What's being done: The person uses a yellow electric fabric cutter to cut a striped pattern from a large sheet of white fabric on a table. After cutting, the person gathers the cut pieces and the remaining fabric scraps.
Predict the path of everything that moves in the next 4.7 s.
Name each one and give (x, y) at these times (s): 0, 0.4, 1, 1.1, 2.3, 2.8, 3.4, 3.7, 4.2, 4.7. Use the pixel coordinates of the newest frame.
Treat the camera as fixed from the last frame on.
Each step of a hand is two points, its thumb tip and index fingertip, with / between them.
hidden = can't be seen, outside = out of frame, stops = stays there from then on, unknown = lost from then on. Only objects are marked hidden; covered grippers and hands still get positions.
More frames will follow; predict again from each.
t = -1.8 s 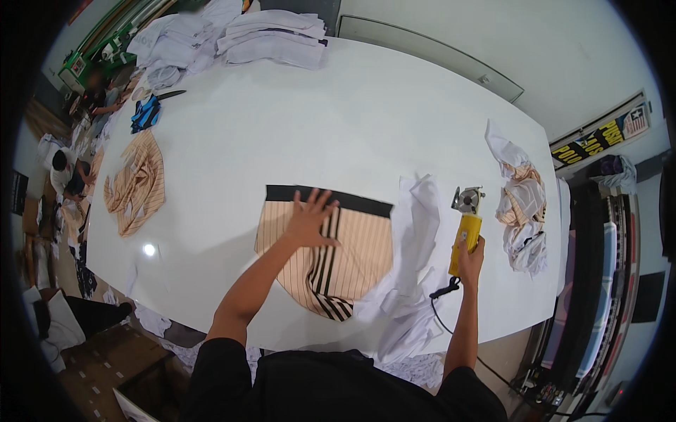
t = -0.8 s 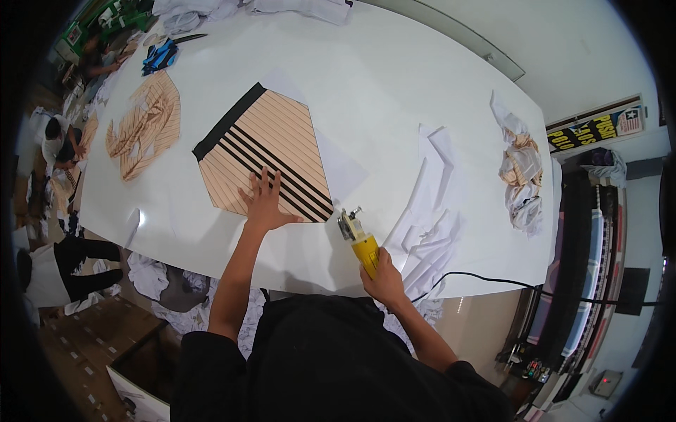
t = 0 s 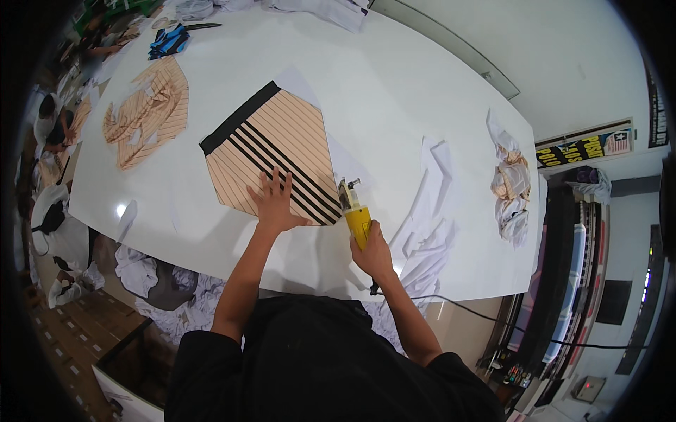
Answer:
yellow electric fabric cutter: (357, 219) (351, 191) (343, 151) (343, 149) (339, 216) (318, 195) (305, 165) (298, 148) (295, 139) (299, 126)
peach striped fabric panel with black band: (272, 157) (273, 158) hidden hidden (243, 194) (243, 192) (246, 191) stops
right hand: (353, 238)/(371, 226) (348, 208)/(365, 199) (342, 170)/(358, 160) (341, 167)/(357, 157) (344, 235)/(356, 215) (322, 216)/(337, 198) (306, 185)/(322, 171) (299, 168)/(316, 155) (294, 158)/(311, 147) (297, 143)/(317, 135)

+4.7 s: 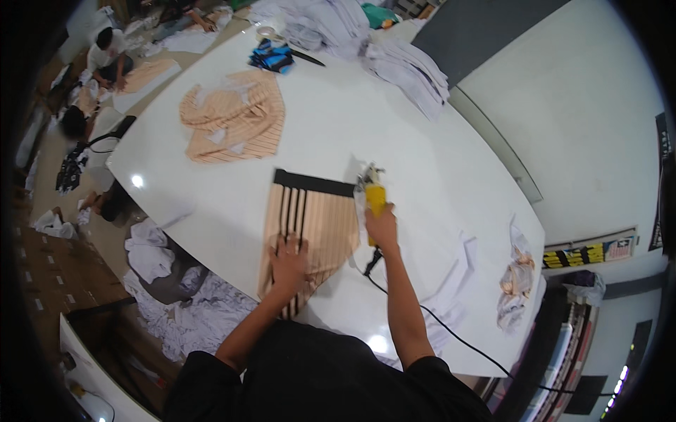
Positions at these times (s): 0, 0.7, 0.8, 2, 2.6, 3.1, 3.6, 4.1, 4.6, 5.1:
yellow electric fabric cutter: (375, 197) (482, 328) (485, 341) (477, 353) stops
peach striped fabric panel with black band: (306, 232) (248, 111) (248, 111) (248, 111) (248, 111) hidden hidden hidden hidden hidden
peach striped fabric with white margins: (515, 287) (515, 287) (515, 287) (515, 287) (511, 288) (473, 278) (404, 288) (401, 304) (394, 292) (394, 288)
left hand: (310, 277)/(304, 244) (360, 200)/(347, 175) (392, 235)/(384, 208) (393, 311)/(395, 299) (448, 284)/(453, 269) (439, 202)/(437, 179) (369, 297)/(370, 282) (369, 311)/(371, 295) (361, 294)/(364, 277) (356, 281)/(360, 266)
right hand: (370, 211)/(386, 210) (482, 327)/(476, 330) (486, 342)/(480, 344) (499, 329)/(499, 334) (487, 263)/(487, 257) (534, 270)/(537, 262) (380, 314)/(390, 307) (371, 322)/(387, 321) (374, 325)/(386, 324) (378, 328)/(387, 327)

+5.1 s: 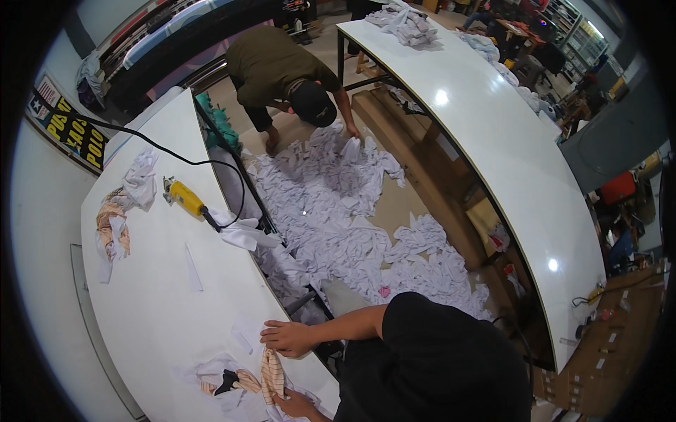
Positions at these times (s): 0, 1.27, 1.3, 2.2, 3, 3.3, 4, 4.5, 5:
peach striped fabric with white margins: (251, 380) (252, 383) (253, 383) (252, 384) (253, 386) (253, 384) (255, 386) (254, 400) (256, 416)
left hand: (283, 389)/(274, 393) (283, 391)/(272, 395) (283, 391)/(272, 395) (283, 392)/(272, 394) (283, 392)/(273, 395) (283, 392)/(274, 395) (285, 392)/(275, 396) outside outside
right hand: (280, 352)/(270, 347) (280, 352)/(271, 348) (280, 352)/(271, 348) (279, 352)/(271, 348) (279, 351)/(271, 348) (280, 353)/(270, 348) (280, 350)/(271, 347) (275, 348)/(269, 343) (247, 415)/(218, 404)

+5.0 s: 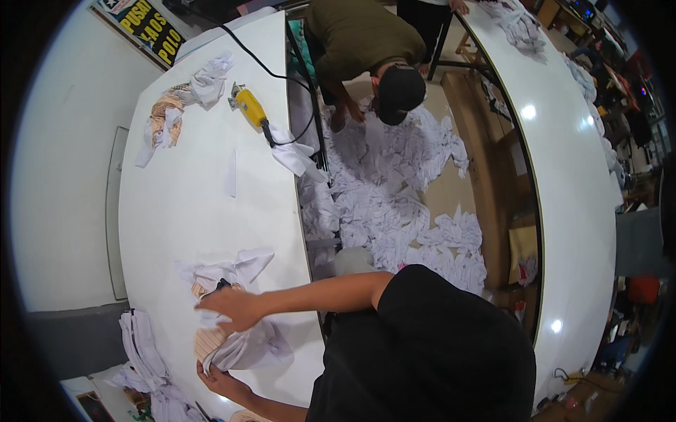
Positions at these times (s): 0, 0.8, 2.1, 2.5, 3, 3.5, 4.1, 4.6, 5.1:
peach striped fabric with white margins: (230, 332) (236, 319) (150, 261) (191, 261) stops
left hand: (206, 365)/(203, 358) (243, 352)/(238, 353) (170, 363)/(164, 363) (265, 365)/(256, 365) (379, 348)/(362, 357) (475, 342)/(470, 344) (475, 348)/(473, 346) (482, 345)/(481, 343) (475, 345)/(474, 344)
right hand: (222, 328)/(201, 308) (228, 339)/(220, 337) (139, 269)/(127, 257) (292, 309)/(276, 300) (494, 222)/(490, 213) (527, 212)/(527, 203) stops

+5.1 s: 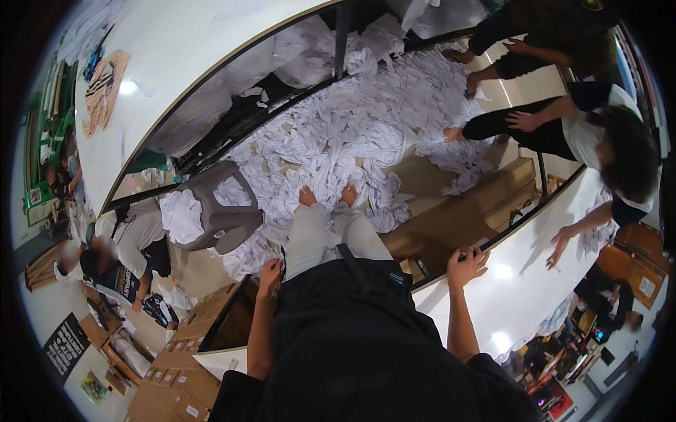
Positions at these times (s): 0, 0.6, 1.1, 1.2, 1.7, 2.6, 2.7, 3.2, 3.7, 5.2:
large white fabric scrap: hidden hidden hidden hidden (316, 161) (326, 127) (324, 131) (305, 126) (337, 123) (535, 216)
left hand: (281, 261)/(281, 260) (283, 227)/(272, 233) (254, 235)/(246, 232) (253, 238)/(245, 235) (293, 155)/(288, 154) (305, 126)/(307, 129) (299, 122)/(302, 126) (291, 107)/(299, 107) (320, 94)/(330, 96) (480, 158)/(475, 134)
right hand: (461, 251)/(463, 251) (462, 250)/(466, 251) (465, 255)/(468, 254) (466, 256)/(469, 255) (473, 266)/(475, 266) (476, 276)/(480, 279) (474, 273)/(478, 275) (468, 256)/(472, 260) (461, 236)/(466, 236) (598, 242)/(598, 235)

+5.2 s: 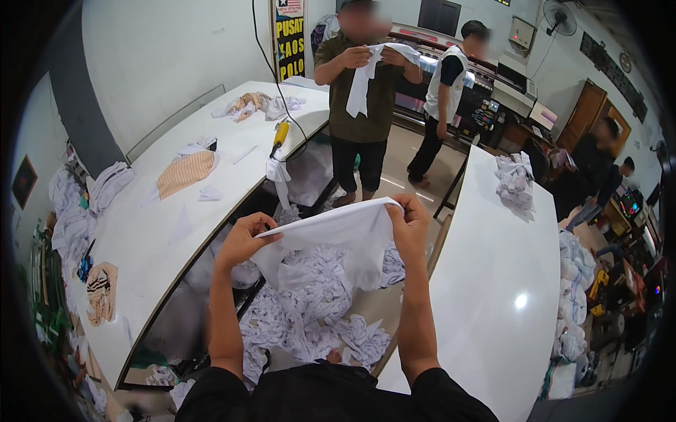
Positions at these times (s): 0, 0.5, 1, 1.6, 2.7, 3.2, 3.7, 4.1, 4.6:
large white fabric scrap: (327, 237) (293, 289) (279, 274) (271, 196) (241, 236) (300, 270) (282, 269) (291, 269) (354, 296)
left hand: (280, 239)/(275, 232) (290, 265)/(289, 256) (264, 250)/(258, 243) (242, 192)/(240, 188) (218, 189)/(231, 169) (212, 226)/(206, 216) (203, 233)/(200, 234) (200, 231)/(197, 229) (293, 252)/(286, 249)
right hand: (387, 204)/(387, 202) (309, 279)/(306, 262) (302, 240)/(302, 232) (313, 176)/(315, 167) (289, 333)/(294, 327) (363, 255)/(344, 257) (368, 263)/(349, 259) (368, 269)/(351, 263) (410, 307)/(408, 308)

